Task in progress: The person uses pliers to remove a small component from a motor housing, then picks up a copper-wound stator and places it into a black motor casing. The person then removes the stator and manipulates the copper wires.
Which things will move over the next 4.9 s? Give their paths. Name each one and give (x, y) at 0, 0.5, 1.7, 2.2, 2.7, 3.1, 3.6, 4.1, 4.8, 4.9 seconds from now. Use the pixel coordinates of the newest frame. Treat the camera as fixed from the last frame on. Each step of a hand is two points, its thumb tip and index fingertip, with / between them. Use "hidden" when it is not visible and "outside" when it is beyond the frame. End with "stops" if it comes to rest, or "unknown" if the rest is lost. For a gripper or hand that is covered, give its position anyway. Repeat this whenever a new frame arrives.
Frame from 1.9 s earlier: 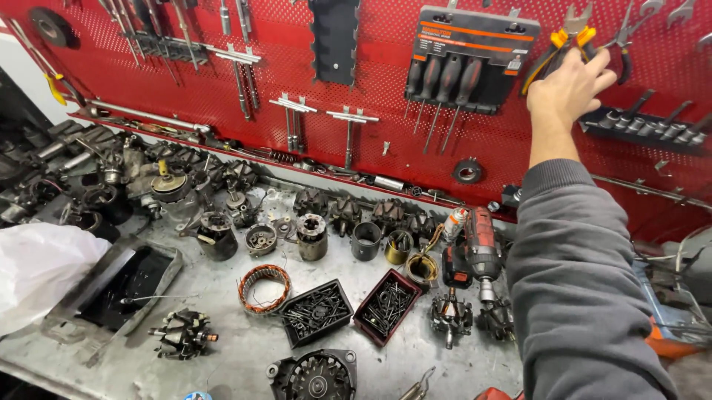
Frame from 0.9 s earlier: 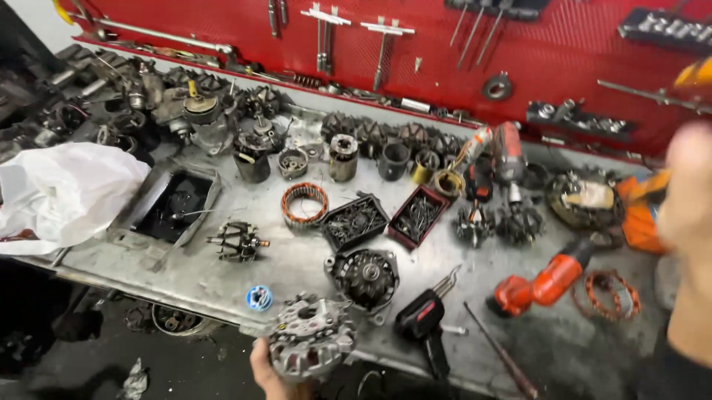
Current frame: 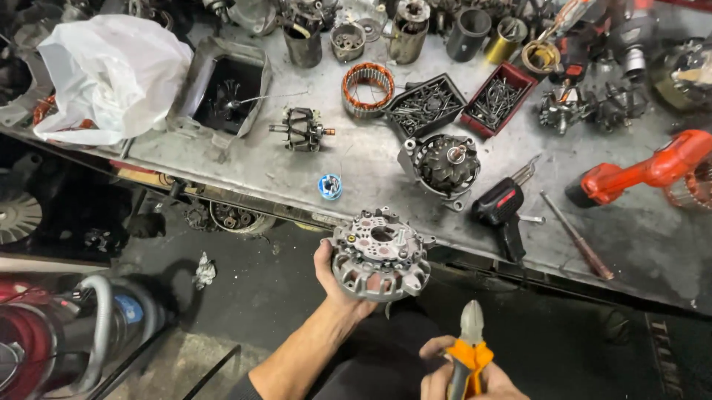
orange-handled pliers: (469, 353) (467, 283) (470, 273) (465, 271) (445, 260) (467, 247) (450, 258) (447, 260) (454, 255) (465, 250)
silver motor housing: (379, 257) (372, 257) (396, 264) (396, 262) (375, 245) (380, 237) (385, 230) (385, 233) stops
left hand: (323, 238)/(378, 221) (325, 254)/(350, 216) (371, 274)/(366, 223) (374, 271)/(362, 225) (362, 251)/(347, 211) (383, 253)/(344, 208) (408, 261)/(351, 206) (409, 262)/(350, 209) (407, 262)/(349, 210) (403, 260)/(349, 211)
right hand: (477, 391)/(440, 352) (476, 301)/(473, 262) (493, 287)/(481, 252) (488, 287)/(476, 256) (446, 267)/(454, 251) (448, 256)/(463, 241) (462, 281)/(459, 242) (458, 281)/(457, 248) (435, 258)/(451, 248) (436, 254)/(448, 248)

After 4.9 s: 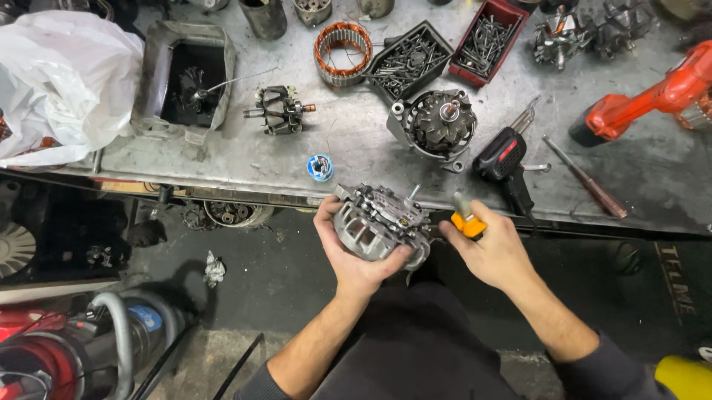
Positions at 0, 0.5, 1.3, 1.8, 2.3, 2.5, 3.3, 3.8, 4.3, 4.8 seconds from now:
orange-handled pliers: (468, 222) (456, 225) (459, 241) (438, 243) (440, 246) (441, 246) (473, 258) (472, 269) (464, 267) (459, 268)
silver motor housing: (380, 226) (399, 231) (369, 224) (374, 225) (376, 227) (380, 227) (372, 238) (368, 241) (364, 254) (378, 254)
left hand: (405, 248)/(341, 204) (391, 239)/(338, 194) (360, 226)/(329, 193) (377, 236)/(333, 192) (385, 239)/(334, 192) (391, 242)/(337, 194) (313, 225)/(377, 193) (305, 231)/(367, 183) (295, 244)/(368, 178) (317, 226)/(397, 211)
right hand: (440, 232)/(451, 223) (436, 224)/(425, 212) (447, 249)/(453, 220) (446, 256)/(443, 218) (437, 256)/(446, 237) (434, 256)/(443, 240) (445, 261)/(466, 254) (448, 275)/(462, 274) (441, 275)/(450, 275) (441, 281)/(435, 265)

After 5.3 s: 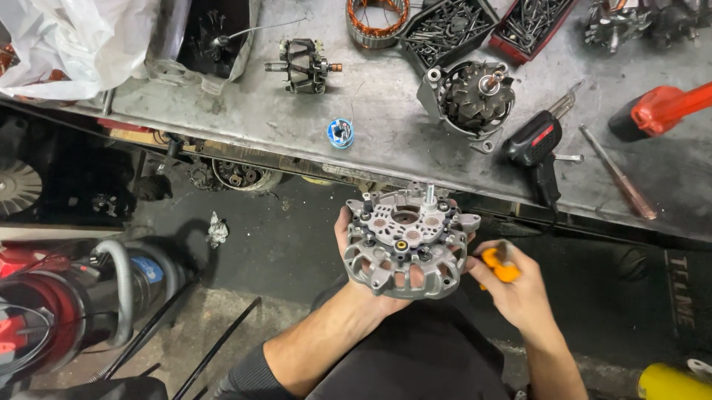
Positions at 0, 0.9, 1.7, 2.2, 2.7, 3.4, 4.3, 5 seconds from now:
orange-handled pliers: (500, 264) (475, 284) (469, 319) (453, 330) (472, 356) (491, 335) (472, 327) (630, 211)
silver motor housing: (407, 241) (390, 242) (391, 244) (395, 246) (392, 235) (390, 235) (392, 240) (399, 232)
left hand: (341, 204)/(435, 194) (326, 222)/(386, 172) (327, 226)/(392, 171) (338, 229)/(395, 177) (326, 195)/(415, 176) (386, 206)/(435, 200) (381, 196)/(439, 200) (351, 194)/(417, 182)
right hand: (471, 268)/(476, 258) (489, 302)/(480, 233) (478, 327)/(444, 260) (476, 325)/(444, 273) (474, 349)/(450, 303) (465, 335)/(473, 315) (447, 336)/(450, 310) (603, 223)/(630, 205)

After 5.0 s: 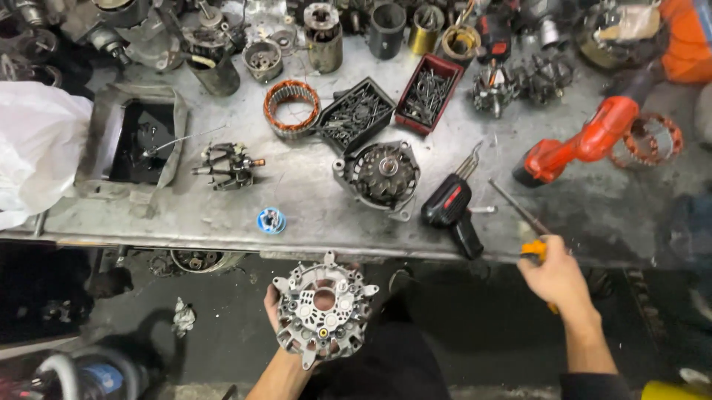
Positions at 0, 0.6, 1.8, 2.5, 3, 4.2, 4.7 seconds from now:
orange-handled pliers: (535, 250) (562, 213) (567, 222) stops
silver motor housing: (323, 310) (364, 280) (274, 260) (288, 260) (260, 250) (274, 229) (292, 215)
blue solder spool: (270, 220) (270, 220) (270, 220) (255, 231) (237, 218) stops
left hand: (273, 281)/(334, 258) (301, 273)/(357, 242) (263, 260)/(259, 232) (288, 267)/(277, 230) (247, 247)/(247, 227) (279, 238)/(265, 238) (303, 158)/(296, 154)
right hand: (522, 261)/(541, 241) (554, 220)/(578, 200) (324, 266)/(334, 247) (313, 273)/(333, 255) (279, 272)/(308, 236) (294, 242)/(324, 233) (385, 244)/(416, 218)

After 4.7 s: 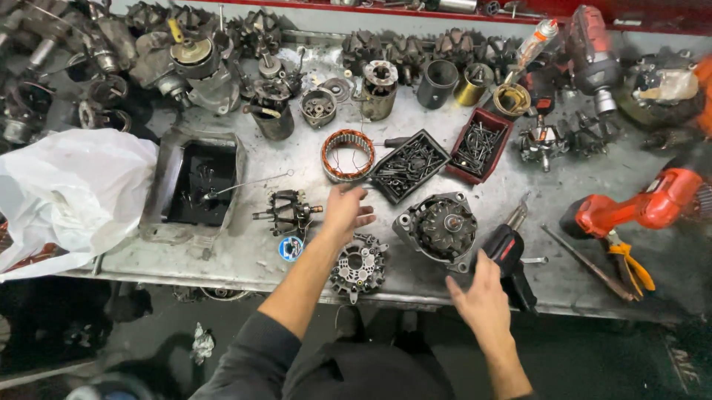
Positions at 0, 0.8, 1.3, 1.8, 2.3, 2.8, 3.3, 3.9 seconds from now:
copper-wound stator: (348, 157) (355, 149) (345, 153) (476, 280) (463, 211) (453, 215) (444, 217) (445, 245)
black motor casing with rotor: (441, 228) (441, 228) (441, 228) (441, 228) (441, 228) (441, 228) (434, 219) (436, 248)
left hand: (362, 187)/(350, 180) (354, 164)/(343, 167) (327, 169)/(330, 176) (435, 228)/(430, 243) (426, 203)/(427, 179) (413, 197)/(423, 182) (400, 210)/(402, 200) (403, 216)/(411, 212)
right hand: (448, 278)/(481, 252) (432, 290)/(443, 268) (469, 316)/(471, 294) (519, 322)/(464, 238) (438, 255)/(509, 205) (430, 246)/(492, 213) (427, 255)/(478, 204) (424, 292)/(480, 243)

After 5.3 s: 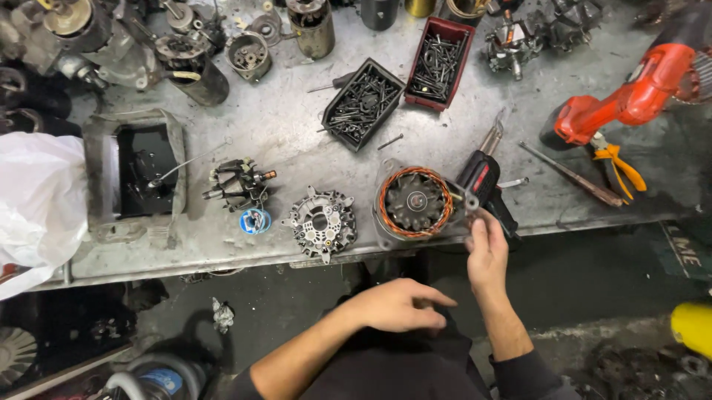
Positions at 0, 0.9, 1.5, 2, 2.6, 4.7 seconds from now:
copper-wound stator: (415, 203) (410, 186) (414, 187) (412, 190) (415, 180) hidden
black motor casing with rotor: (417, 204) (411, 183) (415, 185) (413, 188) (415, 177) hidden
left hand: (436, 319)/(450, 301) (400, 235)/(369, 167) (395, 227)/(372, 162) (403, 234)/(372, 167) (404, 221)/(374, 149) unknown
right hand: (478, 222)/(473, 210) (460, 171)/(444, 150) (396, 226)/(456, 157) (401, 232)/(455, 155) (400, 218)/(462, 142) outside

